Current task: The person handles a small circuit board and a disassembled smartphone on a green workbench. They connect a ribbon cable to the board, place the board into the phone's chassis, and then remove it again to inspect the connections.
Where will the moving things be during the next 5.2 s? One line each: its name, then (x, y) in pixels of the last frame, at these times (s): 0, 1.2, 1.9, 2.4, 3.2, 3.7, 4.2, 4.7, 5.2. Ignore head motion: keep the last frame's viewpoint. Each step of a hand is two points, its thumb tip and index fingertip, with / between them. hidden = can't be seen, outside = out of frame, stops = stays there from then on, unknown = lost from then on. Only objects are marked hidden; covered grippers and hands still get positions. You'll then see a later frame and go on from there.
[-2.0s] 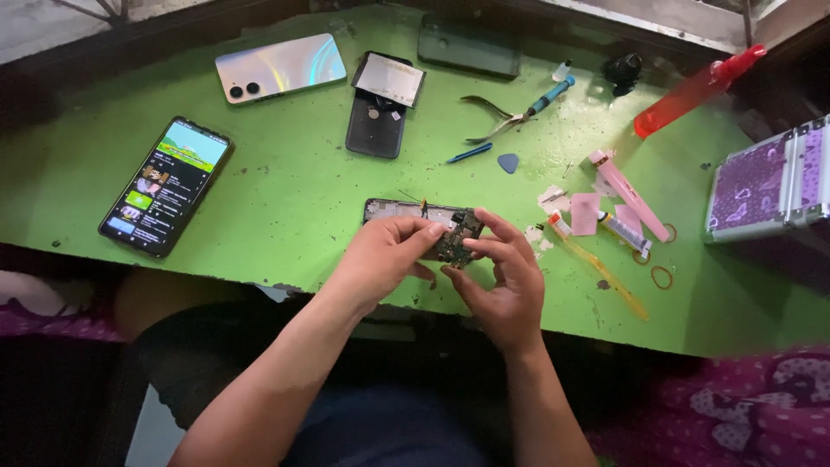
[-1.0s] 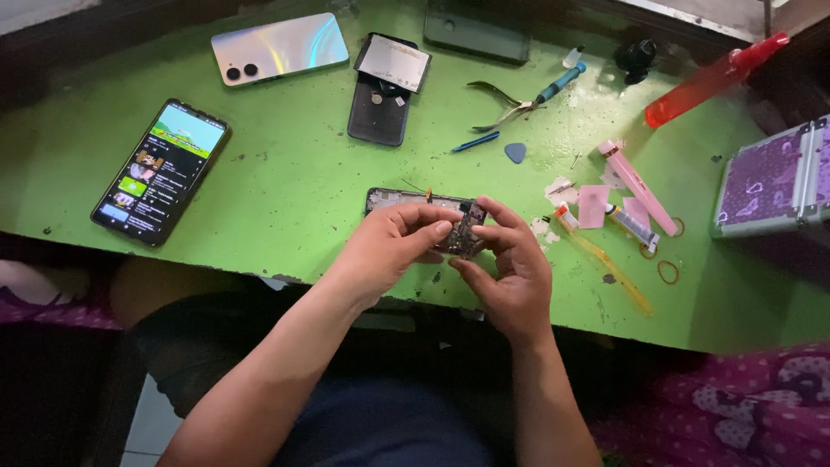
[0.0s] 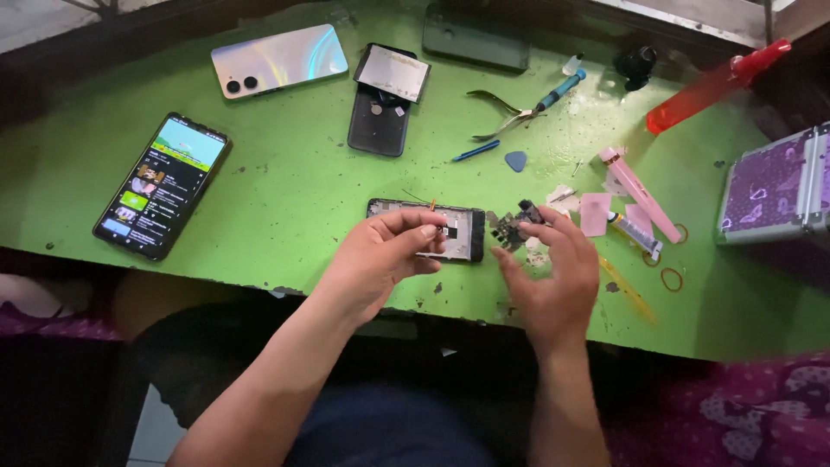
tiny camera module with ribbon connector: (449, 232) (431, 237) (427, 225) hidden hidden hidden hidden hidden hidden
left hand: (432, 232)/(441, 222) (427, 235)/(437, 220) (422, 266)/(409, 208) (367, 247)/(357, 207) (348, 228)/(340, 219) (354, 246)/(344, 238) (356, 245)/(344, 236) stops
right hand: (497, 247)/(526, 227) (434, 231)/(438, 223) (434, 230)/(433, 228) (497, 255)/(484, 267) (404, 234)/(409, 238) (378, 230)/(384, 232) (380, 227)/(383, 235) (386, 226)/(375, 215) (391, 239)/(379, 230)

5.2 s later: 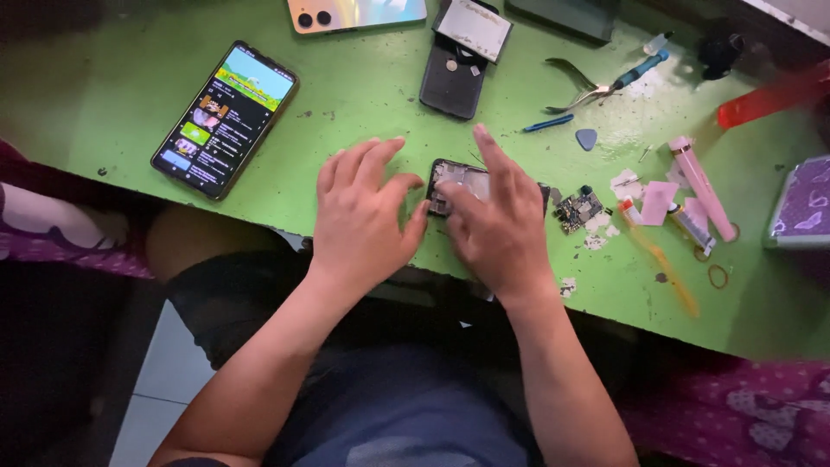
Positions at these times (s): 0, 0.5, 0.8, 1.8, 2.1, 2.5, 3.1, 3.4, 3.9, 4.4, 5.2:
small black circuit board: (578, 210) (578, 210) (578, 210) (578, 210) (578, 210) (578, 210) (578, 210) (578, 210) (586, 206) (564, 209) (556, 213)
left hand: (421, 205)/(411, 187) (430, 201)/(429, 192) (422, 193)/(428, 181) (408, 195)/(428, 190) (405, 193)/(425, 193) (418, 194)/(417, 201) (406, 196)/(434, 189) (409, 200)/(435, 188) (402, 199)/(428, 181) (401, 200)/(433, 187) (410, 195)/(430, 183)
right hand: (460, 203)/(447, 192) (458, 202)/(451, 195) (471, 209)/(469, 202) (456, 215)/(451, 191) (451, 213)/(446, 189) (447, 196)/(447, 186) (631, 230)/(636, 213) (584, 241)/(620, 213) (574, 220)/(607, 203) (551, 229)/(587, 200) (549, 238)/(576, 204)

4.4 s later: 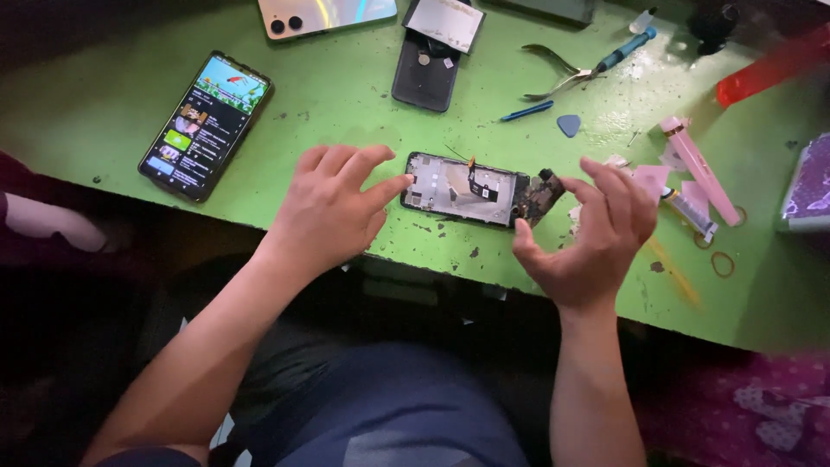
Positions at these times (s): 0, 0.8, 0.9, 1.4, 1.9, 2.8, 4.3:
small black circuit board: (538, 198) (533, 204) (533, 204) (511, 208) (409, 178) (410, 173) (417, 178)
left hand: (374, 196)/(404, 182) (384, 191)/(404, 178) (381, 188)/(403, 180) (393, 216)/(392, 128) (390, 209)/(380, 157) (395, 200)/(391, 178) (406, 200)/(405, 162)
right hand: (524, 219)/(562, 188) (525, 229)/(552, 193) (525, 230)/(552, 194) (502, 233)/(533, 193) (411, 206)/(429, 160) (409, 200)/(428, 148) (508, 157)/(506, 121)

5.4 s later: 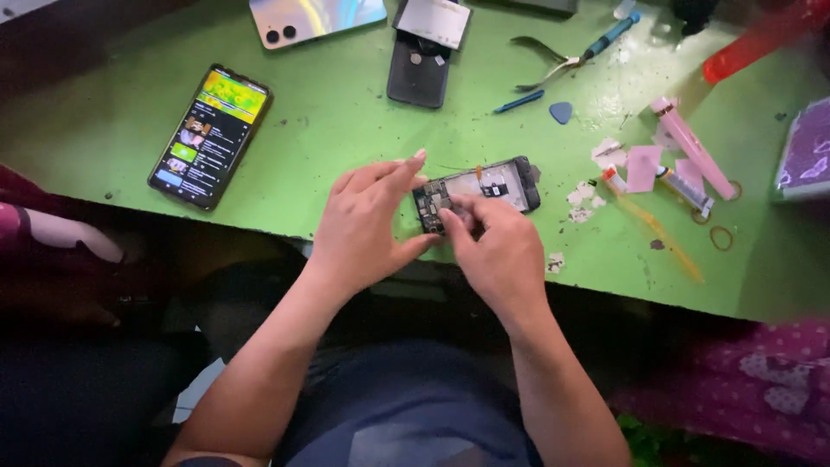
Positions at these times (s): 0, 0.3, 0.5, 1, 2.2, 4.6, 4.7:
small black circuit board: (434, 206) (433, 206) (446, 204) (529, 202) (534, 198) (444, 200) (444, 196)
left hand: (430, 237)/(423, 153) (438, 236)/(424, 157) (446, 249)/(421, 154) (431, 241)/(419, 209) (430, 239)/(422, 207) unknown
right hand: (441, 216)/(451, 203) (441, 207)/(451, 198) (456, 199)/(462, 186) (542, 206)/(547, 200) (546, 207)/(556, 202) (455, 229)/(452, 173) (457, 228)/(452, 173)

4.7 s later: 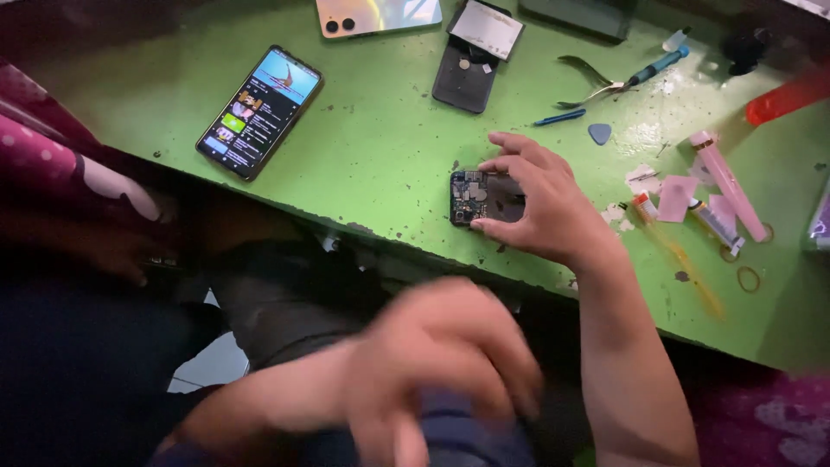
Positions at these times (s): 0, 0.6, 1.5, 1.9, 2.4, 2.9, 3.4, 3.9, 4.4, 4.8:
left hand: (426, 439)/(499, 427) (430, 208)/(438, 197) (451, 220)/(440, 200) (455, 216)/(443, 198) (455, 219)/(447, 196) (457, 214)/(448, 194) (455, 215)/(448, 178) (447, 214)/(447, 162) (452, 216)/(453, 164) (450, 219)/(458, 149)
right hand: (478, 230)/(481, 175) (479, 229)/(477, 174) (472, 223)/(478, 170) (476, 215)/(481, 169) (473, 215)/(479, 170) (474, 215)/(477, 170) (474, 209)/(472, 182) (470, 212)/(467, 200) stops

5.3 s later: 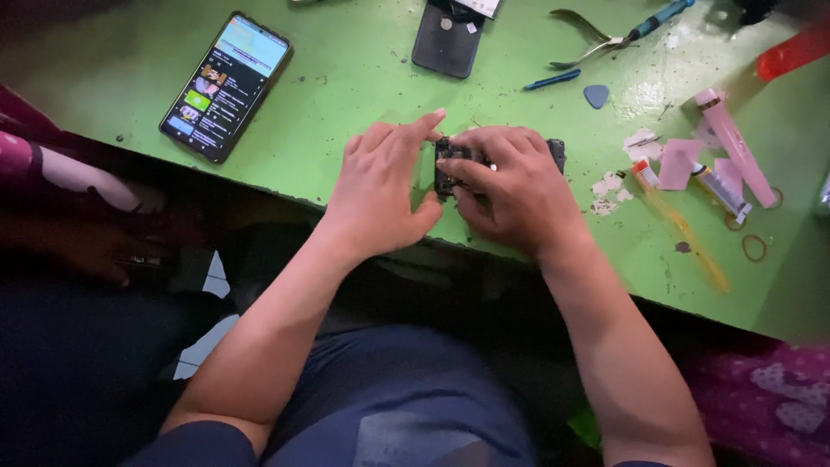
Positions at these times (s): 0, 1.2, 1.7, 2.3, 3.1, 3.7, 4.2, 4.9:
left hand: (424, 199)/(440, 115) (435, 191)/(437, 124) (456, 193)/(449, 146) (467, 192)/(459, 138) (457, 191)/(458, 147) (443, 191)/(456, 146) (445, 206)/(455, 135) (429, 203)/(428, 143)
right hand: (458, 188)/(449, 168) (491, 169)/(476, 137) (543, 187)/(555, 129) (523, 186)/(527, 131) (517, 187)/(527, 133) (488, 196)/(517, 134) (485, 195)/(518, 111) (467, 194)/(466, 141)

